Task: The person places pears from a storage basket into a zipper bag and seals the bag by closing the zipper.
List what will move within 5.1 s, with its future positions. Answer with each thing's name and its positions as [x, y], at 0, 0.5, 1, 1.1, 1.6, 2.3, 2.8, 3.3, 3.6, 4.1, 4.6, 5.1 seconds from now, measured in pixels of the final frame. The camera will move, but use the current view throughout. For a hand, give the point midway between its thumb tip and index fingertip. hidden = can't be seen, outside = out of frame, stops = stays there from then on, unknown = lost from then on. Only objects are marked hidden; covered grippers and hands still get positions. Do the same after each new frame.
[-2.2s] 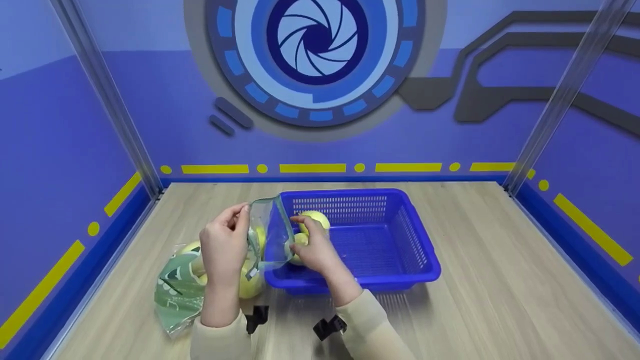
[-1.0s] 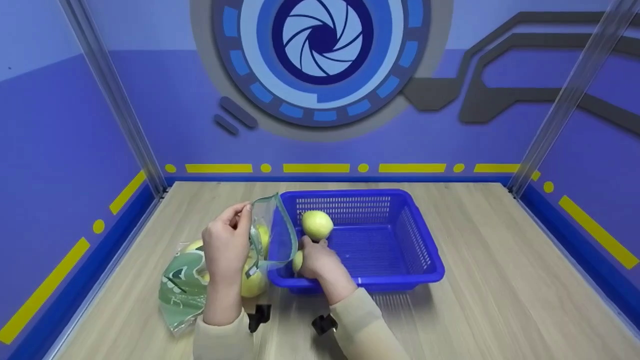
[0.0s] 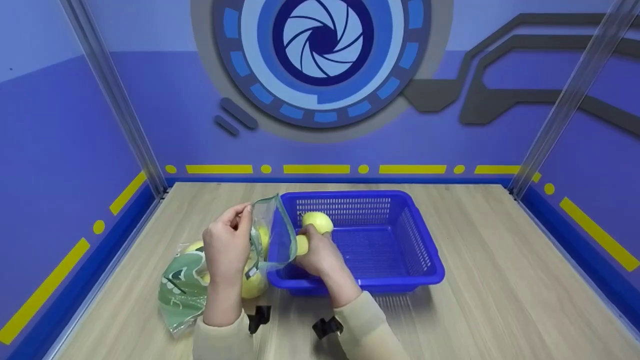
yellow-green pear: [305, 245] [307, 237] [312, 225] [312, 223] [312, 217] [288, 223] [274, 229] hidden hidden hidden hidden hidden
right hand: [302, 251] [307, 242] [312, 226] [312, 224] [311, 215] [288, 220] [275, 226] [270, 238] [271, 238] [275, 235] [282, 229] [296, 208]

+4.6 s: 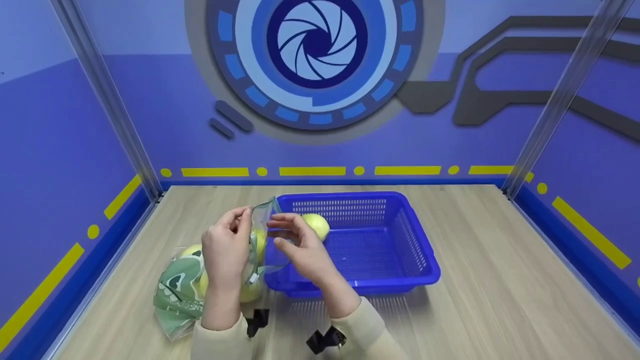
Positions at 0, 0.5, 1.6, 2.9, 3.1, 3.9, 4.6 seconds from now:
yellow-green pear: [315, 228] [315, 228] [315, 228] [314, 231] [312, 228] [312, 217] [310, 206]
right hand: [278, 231] [292, 211] [303, 206] [308, 234] [307, 230] [307, 220] [305, 206]

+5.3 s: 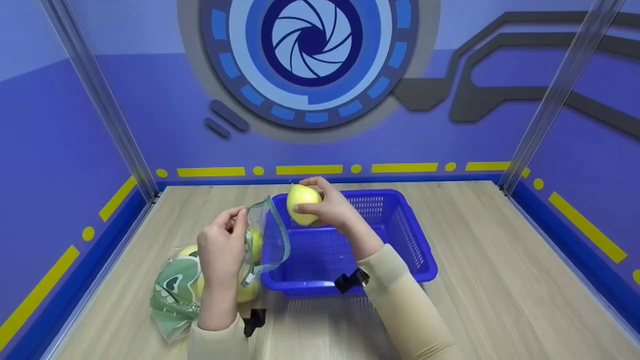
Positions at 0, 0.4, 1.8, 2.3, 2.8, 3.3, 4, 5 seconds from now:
clear zipper bag with green print: [211, 272] [212, 273] [211, 272] [212, 272] [212, 272] [218, 268] [211, 236] [228, 240]
yellow-green pear: [304, 204] [300, 214] [256, 246] [253, 248] [253, 248] [256, 260] [214, 224] [211, 246]
left hand: [249, 214] [249, 214] [247, 212] [246, 212] [246, 212] [236, 209] [148, 163] [201, 221]
right hand: [300, 200] [297, 208] [267, 243] [287, 229] [282, 250] [285, 239] [243, 167] [236, 174]

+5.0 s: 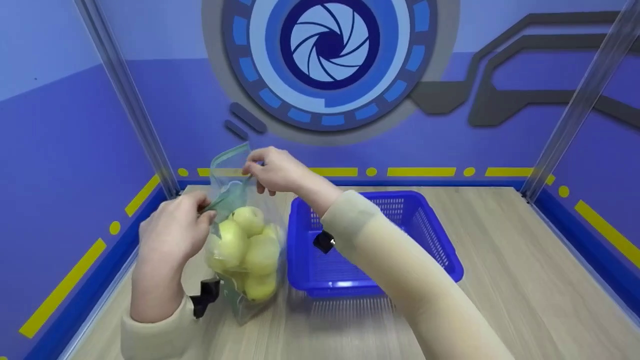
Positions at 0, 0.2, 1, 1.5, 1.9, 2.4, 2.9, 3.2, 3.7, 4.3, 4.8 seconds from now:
clear zipper bag with green print: [243, 238] [235, 234] [229, 234] [233, 230] [235, 232] [238, 233] [237, 234] [236, 234] stops
yellow-green pear: [227, 243] [212, 239] [204, 231] [213, 225] stops
left hand: [218, 219] [199, 208] [163, 208] [182, 189] [189, 188] [189, 189] [185, 189] [183, 188] [180, 189] [176, 190] [173, 191]
right hand: [252, 174] [275, 179] [291, 172] [292, 167] [218, 182] [193, 189] [202, 189] [211, 187] [230, 185] [251, 182] [270, 180]

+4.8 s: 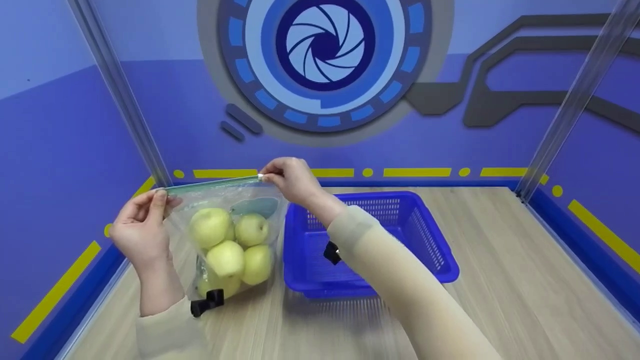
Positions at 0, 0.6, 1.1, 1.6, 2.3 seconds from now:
right hand: [266, 181] [288, 179] [298, 178] [254, 263] unknown

